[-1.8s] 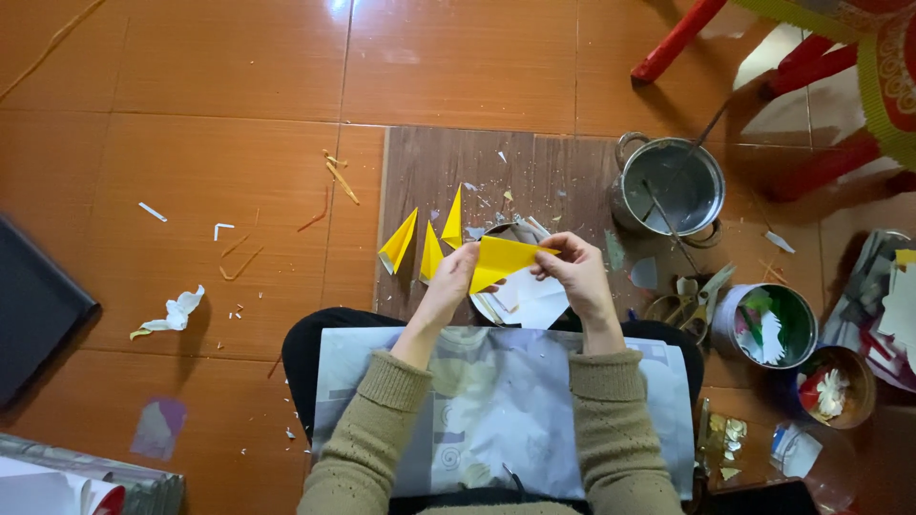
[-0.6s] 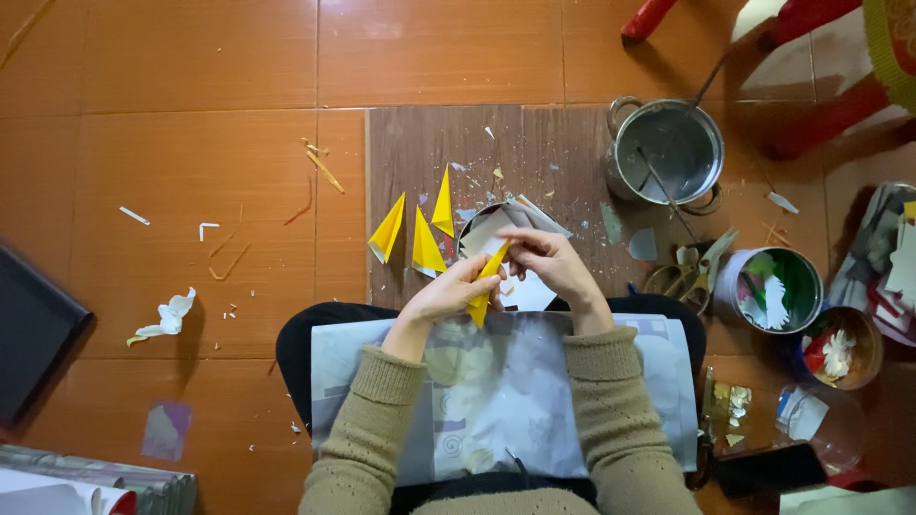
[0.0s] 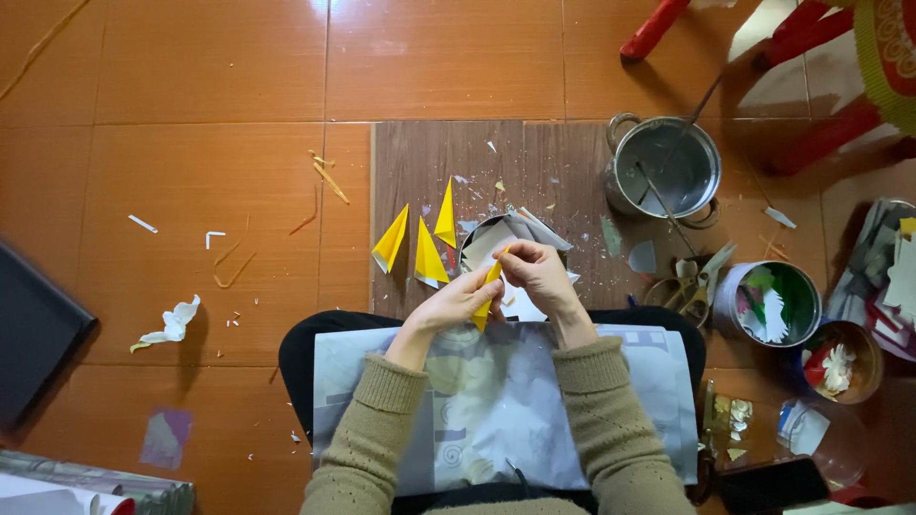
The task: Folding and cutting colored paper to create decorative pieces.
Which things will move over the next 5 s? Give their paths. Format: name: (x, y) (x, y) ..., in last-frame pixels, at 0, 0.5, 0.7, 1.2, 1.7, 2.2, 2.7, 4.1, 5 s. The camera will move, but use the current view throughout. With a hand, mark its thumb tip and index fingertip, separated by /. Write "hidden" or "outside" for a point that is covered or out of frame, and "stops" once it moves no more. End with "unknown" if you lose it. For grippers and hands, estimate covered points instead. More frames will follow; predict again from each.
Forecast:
yellow folded paper: (488, 289) (488, 292) (489, 293) (487, 299) (502, 280) (454, 230) (411, 173) stops
yellow folded paper: hidden hidden hidden hidden hidden hidden (503, 271) (485, 279) (482, 267)
left hand: (500, 284)/(499, 295) (500, 280)/(499, 302) (499, 280)/(499, 302) (501, 275)/(502, 279) (490, 289)/(491, 286) (451, 261)/(453, 260) (483, 273)/(468, 246) (466, 255)/(473, 250) (471, 248)/(471, 244)
right hand: (500, 257)/(500, 257) (501, 250)/(503, 257) (502, 250)/(501, 255) (484, 257)/(490, 264) (513, 242)/(516, 249) (527, 234)/(526, 236) (529, 267)/(534, 266) (525, 256)/(516, 257) (489, 265)/(488, 269)

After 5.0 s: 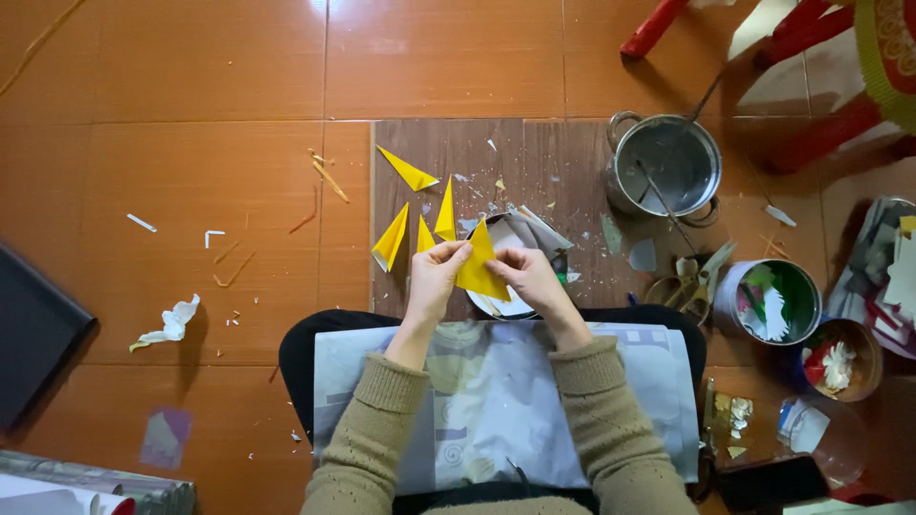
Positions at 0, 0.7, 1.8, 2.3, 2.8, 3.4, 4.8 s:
yellow folded paper: (481, 266) (475, 274) (472, 262) (490, 291) (488, 289) (503, 264) (481, 296)
left hand: (470, 247)/(470, 243) (464, 243)/(465, 240) (462, 242)/(462, 245) (490, 272)/(493, 268) (489, 273)/(491, 271) (476, 265)/(482, 260) (493, 283)/(496, 290)
right hand: (488, 265)/(487, 268) (478, 278)/(483, 278) (485, 292)/(483, 275) (488, 253)/(493, 256) (508, 238)/(510, 240) (518, 238)/(520, 237) (511, 268)/(501, 276)

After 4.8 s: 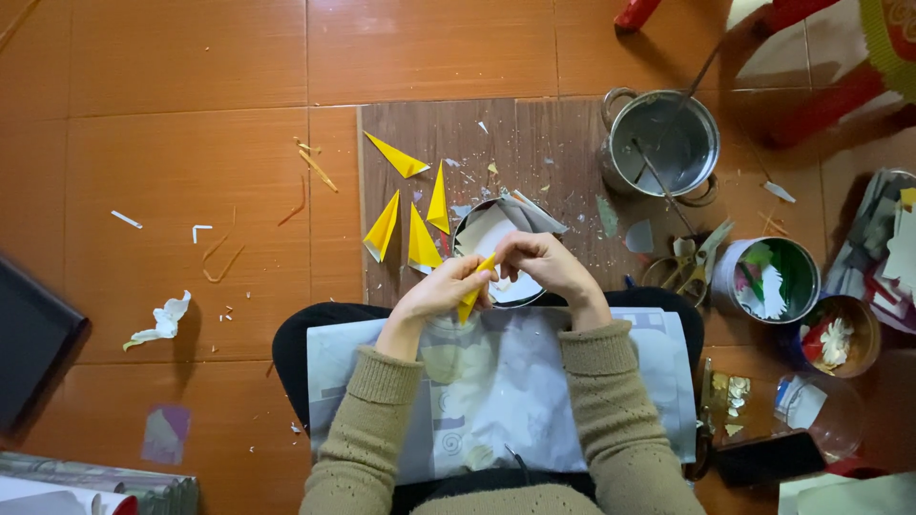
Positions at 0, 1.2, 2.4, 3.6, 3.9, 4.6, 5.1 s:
yellow folded paper: (475, 286) (479, 272) (483, 280) (395, 211) stops
yellow folded paper: hidden hidden hidden (491, 257) (487, 245) (470, 241) (472, 265)
left hand: (488, 273)/(492, 280) (491, 265)/(487, 285) (480, 259)/(481, 253) (404, 234)/(406, 234) (431, 235)/(431, 232) (454, 240)/(461, 237) (464, 251)/(463, 240)
right hand: (505, 257)/(495, 265) (496, 234)/(495, 236) (479, 246)/(484, 250) (502, 280)/(501, 252) (501, 264)/(507, 264) (480, 265)/(491, 267) (497, 245)/(487, 247)

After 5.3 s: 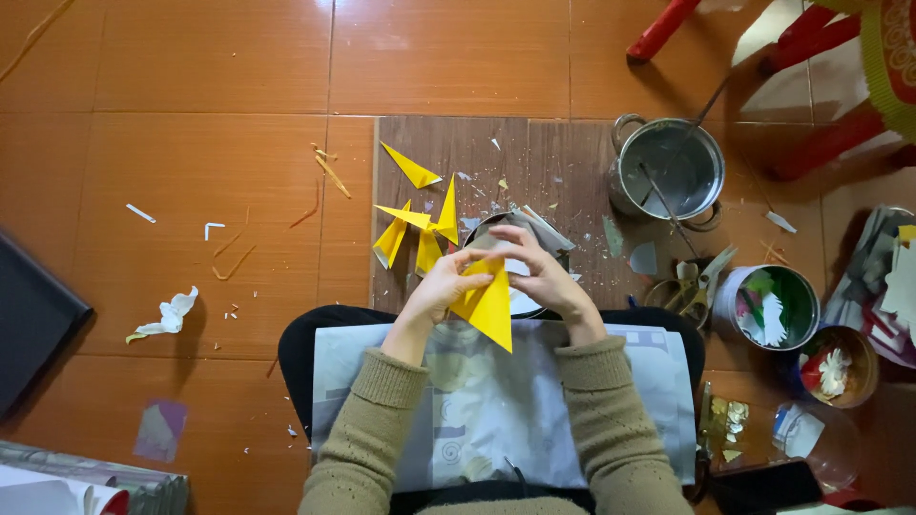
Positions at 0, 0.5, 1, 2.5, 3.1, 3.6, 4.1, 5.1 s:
yellow folded paper: (488, 302) (482, 242) (491, 273) (483, 294) (483, 293) (497, 289) (506, 270) (489, 295)
left hand: (495, 283)/(493, 255) (487, 262)/(482, 249) (477, 270)/(487, 256) (491, 267)/(493, 260) (486, 265)/(490, 261) (491, 271)/(497, 268) (471, 276)/(490, 238) (491, 268)/(496, 267)
right hand: (499, 276)/(486, 255) (512, 252)/(515, 244) (529, 249)/(526, 243) (498, 250)/(498, 251) (510, 246)/(505, 241) (503, 245)/(510, 253) (528, 231)/(530, 237) (506, 246)/(509, 247)

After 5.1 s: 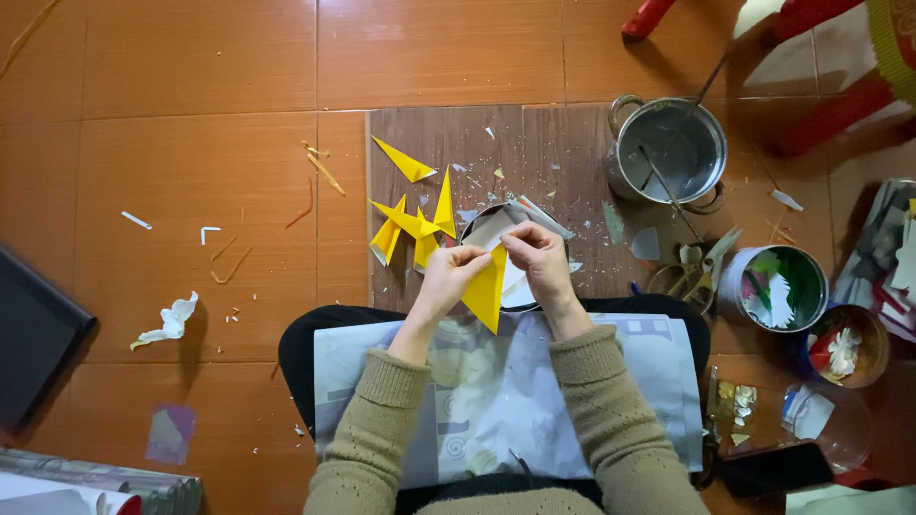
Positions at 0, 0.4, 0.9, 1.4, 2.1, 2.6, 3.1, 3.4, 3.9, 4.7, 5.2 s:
yellow folded paper: (487, 288) (491, 279) (486, 245) (495, 270) (486, 266) (488, 272) (493, 250) (482, 271) (508, 254) (423, 214) (422, 225)
left hand: (488, 261)/(493, 260) (486, 264)/(490, 261) (478, 246)/(476, 232) (485, 289)/(499, 265) (489, 264)/(497, 274) (496, 267)/(498, 284) (491, 256)/(496, 278) (484, 258)/(484, 254) (486, 267)/(486, 265) (426, 226)/(414, 216) (476, 248)/(478, 238)
right hand: (502, 238)/(505, 239) (503, 239)/(508, 240) (518, 235)/(520, 229) (531, 243)/(524, 241) (512, 248)/(504, 219) (503, 238)/(503, 238) (509, 230)/(507, 226) (482, 246)/(490, 253) (526, 216)/(528, 225) (522, 257)/(536, 233) (533, 253)/(536, 250)

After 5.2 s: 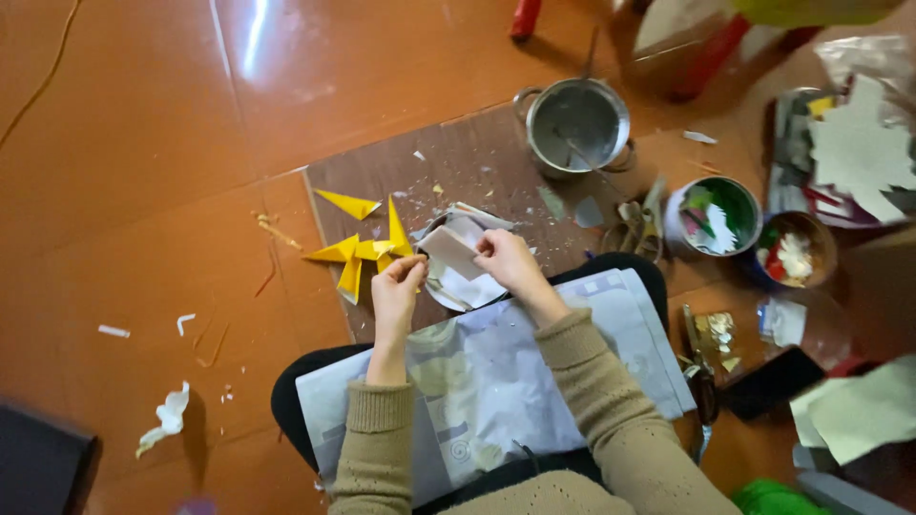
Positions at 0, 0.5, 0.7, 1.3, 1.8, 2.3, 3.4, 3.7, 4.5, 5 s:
folded stack of pale paper sheets: (454, 249) (459, 277) (457, 290) (466, 287) (494, 314) (485, 307) (392, 250) (390, 251) (397, 258) (395, 257)
yellow-handled scissors: (647, 225) (647, 225) (647, 225) (647, 225) (647, 225) (647, 225) (649, 240) (662, 245) (466, 353) (508, 353)
left hand: (423, 269)/(423, 259) (427, 267)/(415, 241) (427, 272)/(420, 246) (434, 282)/(427, 246) (475, 333)/(478, 295) (469, 315)/(458, 298) (388, 270)/(404, 279) (392, 275)/(409, 278) (407, 276)/(418, 285) (377, 284)/(379, 265)
right hand: (477, 260)/(479, 257) (475, 286)/(481, 288) (476, 285)/(475, 270) (502, 283)/(491, 260) (511, 300)/(506, 283) (589, 272)/(592, 258) (635, 267)/(669, 228) (669, 275)/(683, 235) (455, 359)/(456, 342) (495, 358)/(493, 347)

